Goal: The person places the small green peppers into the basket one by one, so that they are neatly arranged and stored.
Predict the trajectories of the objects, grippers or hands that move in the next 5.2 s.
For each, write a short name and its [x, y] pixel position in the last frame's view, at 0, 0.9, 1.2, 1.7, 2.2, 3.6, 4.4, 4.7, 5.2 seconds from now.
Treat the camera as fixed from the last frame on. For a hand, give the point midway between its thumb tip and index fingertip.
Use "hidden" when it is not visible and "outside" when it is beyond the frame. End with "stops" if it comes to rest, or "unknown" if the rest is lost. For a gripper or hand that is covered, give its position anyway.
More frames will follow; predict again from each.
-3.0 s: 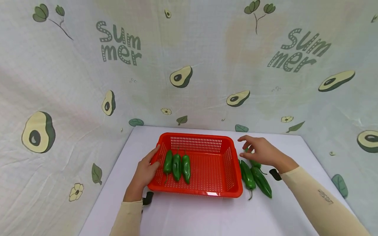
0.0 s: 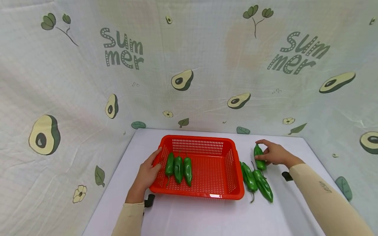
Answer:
small green pepper: [259, 157] [251, 152] [249, 150] [233, 145] [213, 145] [189, 160] [195, 163] stops
right hand: [259, 152] [251, 145] [250, 142] [232, 138] [211, 139] [188, 153] [193, 157] stops

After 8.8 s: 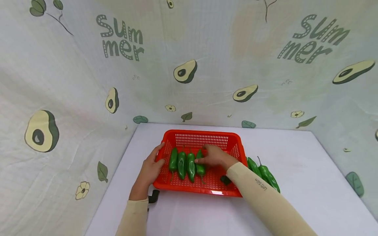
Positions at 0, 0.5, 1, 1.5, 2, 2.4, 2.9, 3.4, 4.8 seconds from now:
right hand: [200, 157] [200, 157] [200, 157] [199, 157] [200, 158] [200, 157] [201, 154] [214, 146] [266, 174]

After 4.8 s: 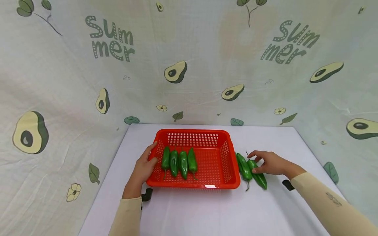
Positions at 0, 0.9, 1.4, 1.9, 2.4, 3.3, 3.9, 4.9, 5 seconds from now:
small green pepper: [258, 174] [258, 175] [258, 175] [258, 175] [258, 172] [255, 162] [245, 149] [217, 142] [215, 141]
right hand: [253, 168] [255, 170] [255, 171] [255, 169] [256, 167] [254, 155] [243, 142] [216, 135] [213, 135]

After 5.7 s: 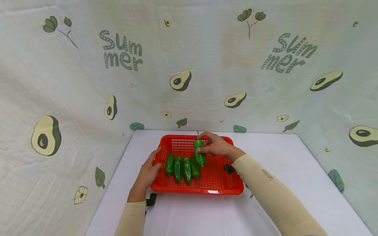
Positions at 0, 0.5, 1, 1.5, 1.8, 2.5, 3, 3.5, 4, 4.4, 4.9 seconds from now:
small green pepper: [200, 153] [200, 160] [201, 164] [201, 166] [202, 169] stops
right hand: [199, 146] [198, 155] [198, 158] [200, 160] [202, 162] [203, 165] [202, 164] [204, 158] [218, 149] [233, 153] [244, 158]

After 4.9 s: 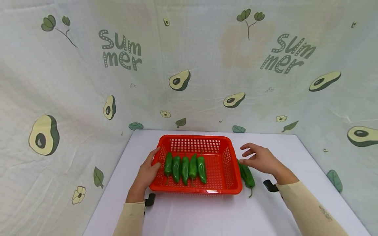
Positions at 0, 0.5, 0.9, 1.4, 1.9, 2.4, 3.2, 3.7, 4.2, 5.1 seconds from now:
small green pepper: [247, 175] [247, 175] [247, 175] [247, 175] [246, 173] [246, 173] [245, 173] [244, 173] [245, 174] [247, 166]
right hand: [243, 158] [249, 162] [249, 162] [247, 165] [246, 168] [245, 168] [243, 166] [243, 169] [243, 169] [247, 160]

